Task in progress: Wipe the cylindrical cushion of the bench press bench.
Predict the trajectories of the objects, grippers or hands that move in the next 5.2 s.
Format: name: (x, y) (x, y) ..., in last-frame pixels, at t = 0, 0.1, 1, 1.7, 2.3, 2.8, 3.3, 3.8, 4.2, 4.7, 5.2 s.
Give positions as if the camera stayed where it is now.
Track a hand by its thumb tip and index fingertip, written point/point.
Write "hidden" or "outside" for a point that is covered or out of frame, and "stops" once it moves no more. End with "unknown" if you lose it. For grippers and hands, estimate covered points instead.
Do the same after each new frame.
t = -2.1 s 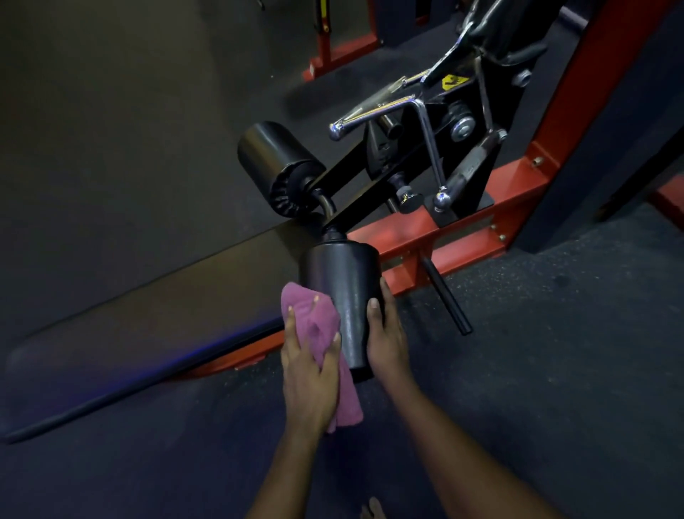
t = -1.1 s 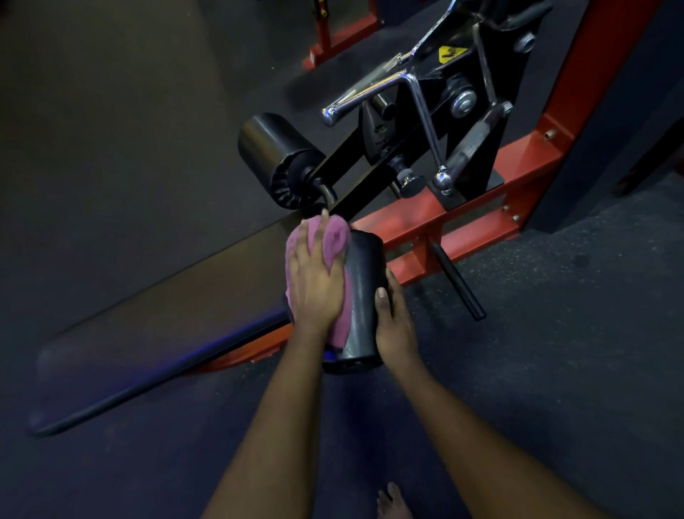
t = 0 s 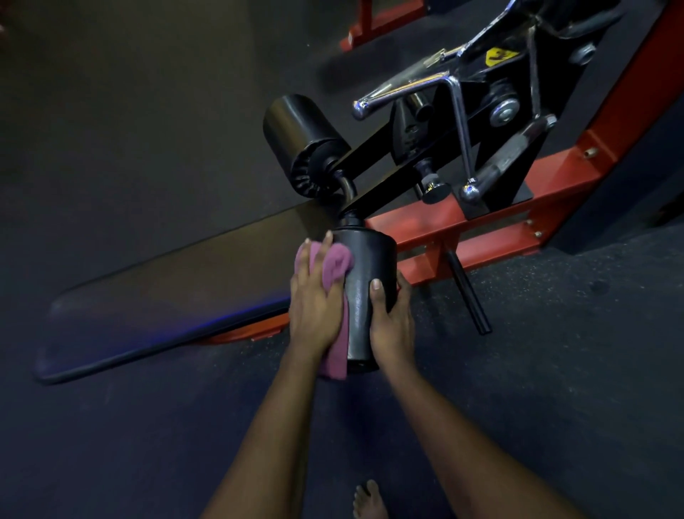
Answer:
pink cleaning cloth: (329, 297) (329, 274) (321, 302) (324, 313) (323, 315) (325, 285) (328, 270) (318, 315) (324, 292) (331, 268) (323, 315)
left hand: (340, 267)/(331, 232) (331, 241)/(325, 212) (336, 294)/(332, 252) (350, 325)/(355, 283) (350, 337)/(350, 292) (350, 298)/(352, 254) (335, 245)/(328, 211) (349, 309)/(334, 270) (354, 298)/(354, 254) (361, 272)/(370, 239) (323, 278)/(312, 244)
right hand: (376, 277)/(394, 268) (376, 277)/(394, 268) (385, 274)/(394, 255) (390, 278)/(396, 260) (391, 278)/(396, 261) (390, 277)/(394, 261) (390, 276)/(394, 260) (388, 273)/(393, 254) (387, 276)/(391, 257) (389, 272)/(381, 260) (387, 270)/(384, 257)

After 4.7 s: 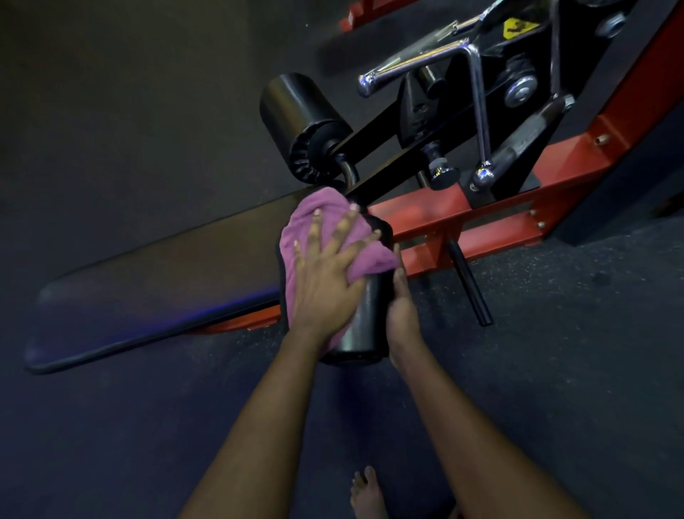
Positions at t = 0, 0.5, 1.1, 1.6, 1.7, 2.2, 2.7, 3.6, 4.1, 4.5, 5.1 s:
pink cleaning cloth: (331, 257) (323, 307) (323, 273) (320, 304) (321, 279) (314, 316) (315, 322) (319, 263) (321, 300) (313, 291) (315, 285)
left hand: (363, 261)/(373, 226) (323, 268)/(312, 231) (344, 249)/(344, 212) (346, 299)/(342, 254) (333, 249)/(324, 213) (335, 307)/(323, 270) (338, 329)/(327, 276) (345, 239)/(332, 194) (355, 304)/(344, 250) (342, 271)/(329, 232) (326, 246)/(313, 214)
right hand: (392, 261)/(384, 249) (391, 260)/(387, 246) (393, 263)/(379, 258) (397, 267)/(388, 261) (395, 266)/(386, 261) (371, 266)/(396, 250) (391, 269)/(393, 259) (391, 268)/(391, 260) (389, 264)/(392, 256) (390, 268)/(385, 267) (373, 261)/(393, 248)

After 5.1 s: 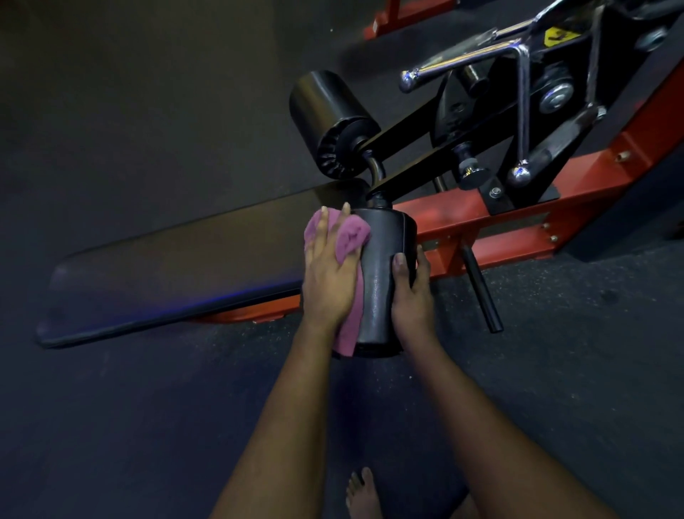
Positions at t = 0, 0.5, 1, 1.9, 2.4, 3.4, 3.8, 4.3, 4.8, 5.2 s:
pink cleaning cloth: (340, 273) (346, 265) (351, 266) (346, 290) (345, 284) (353, 287) (343, 288) (343, 293) (345, 284) (350, 278)
left hand: (355, 234)/(343, 203) (366, 233)/(356, 192) (399, 267)/(396, 221) (369, 272)/(364, 227) (351, 243)/(340, 209) (387, 295)/(394, 255) (376, 292)/(363, 248) (348, 258)/(341, 224) (354, 247)/(336, 211) (356, 233)/(343, 204)
right hand: (399, 253)/(416, 244) (408, 262)/(415, 250) (411, 265)/(409, 253) (425, 263)/(414, 262) (415, 251)/(423, 247) (420, 259)/(425, 249) (418, 257)/(421, 251) (424, 255)/(424, 250) (411, 250)/(422, 243) (411, 250)/(421, 244)

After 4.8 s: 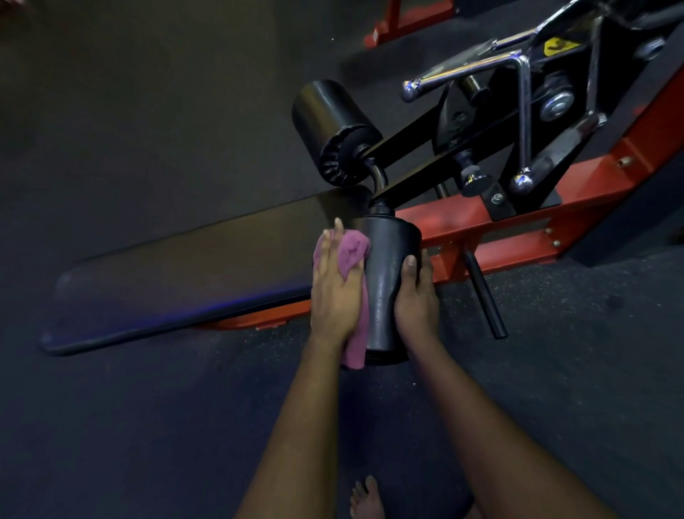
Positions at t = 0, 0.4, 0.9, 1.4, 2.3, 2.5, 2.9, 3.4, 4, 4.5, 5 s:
pink cleaning cloth: (348, 291) (353, 285) (354, 287) (344, 305) (347, 283) (347, 314) (341, 277) (351, 313) (345, 271) (352, 261) (345, 327)
left hand: (357, 254)/(338, 219) (359, 240)/(345, 211) (394, 295)/(402, 251) (379, 308)/(364, 266) (368, 235)/(340, 208) (366, 279)/(328, 247) (343, 237)/(346, 228) (351, 276)/(331, 244) (360, 234)/(342, 202) (386, 248)/(385, 205) (369, 326)/(351, 271)
right hand: (414, 256)/(425, 249) (414, 257)/(424, 250) (411, 261)/(413, 261) (418, 257)/(423, 252) (408, 256)/(425, 244) (410, 257)/(423, 246) (408, 256)/(422, 244) (411, 255)/(423, 246) (410, 257)/(407, 255) (402, 259)/(391, 268) (420, 258)/(414, 266)

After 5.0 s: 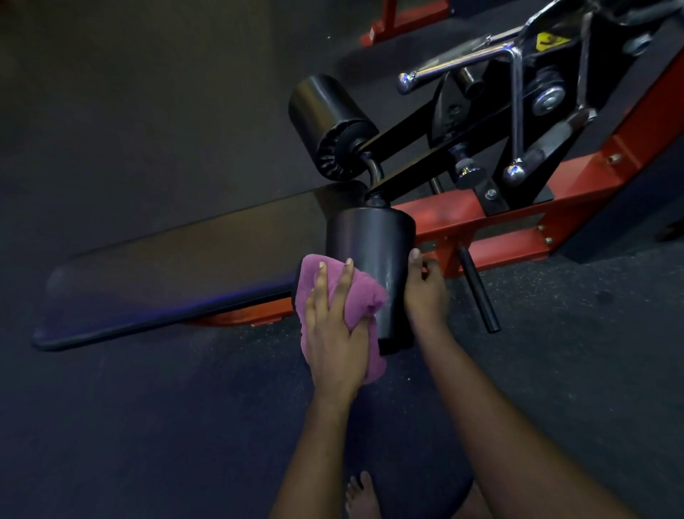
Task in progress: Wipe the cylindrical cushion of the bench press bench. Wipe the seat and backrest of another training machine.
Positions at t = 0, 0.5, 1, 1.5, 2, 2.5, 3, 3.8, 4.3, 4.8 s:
pink cleaning cloth: (342, 316) (336, 267) (351, 273) (353, 283) (336, 326) (96, 342) hidden hidden hidden hidden
left hand: (366, 314)/(347, 261) (331, 226)/(323, 213) (365, 236)/(355, 198) (382, 266)/(370, 220) (323, 279)/(328, 273) (53, 266)/(73, 220) unknown
right hand: (416, 249)/(410, 259) (400, 245)/(390, 258) (408, 253)/(394, 262) (421, 262)/(411, 262) (426, 275)/(419, 278) (281, 267)/(258, 167) unknown

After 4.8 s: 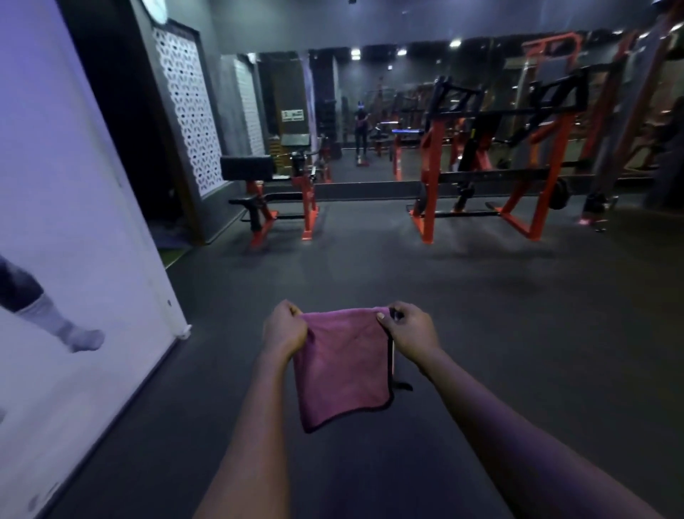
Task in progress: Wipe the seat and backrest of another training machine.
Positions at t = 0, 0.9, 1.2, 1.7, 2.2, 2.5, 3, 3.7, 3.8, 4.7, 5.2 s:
pink cleaning cloth: (345, 364) (284, 230) (281, 201) (262, 183) (252, 176) (245, 175) (234, 173) (237, 186) (238, 189) (244, 197) (242, 193)
left hand: (293, 324)/(302, 320) (264, 216)/(267, 214) (264, 192)/(264, 191) (247, 172)/(249, 173) (240, 167)/(241, 166) (234, 167)/(235, 167) (226, 167)/(227, 167) (240, 181)/(241, 181) (243, 188)/(246, 188) (252, 196)/(255, 194) (233, 188)/(235, 191)
right hand: (380, 315)/(385, 323) (306, 216)/(305, 215) (297, 191)/(298, 193) (275, 171)/(275, 172) (263, 167)/(263, 168) (255, 167)/(255, 168) (244, 169)/(244, 169) (250, 192)/(250, 191) (252, 196)/(254, 196) (254, 201)/(254, 202) (244, 189)/(252, 191)

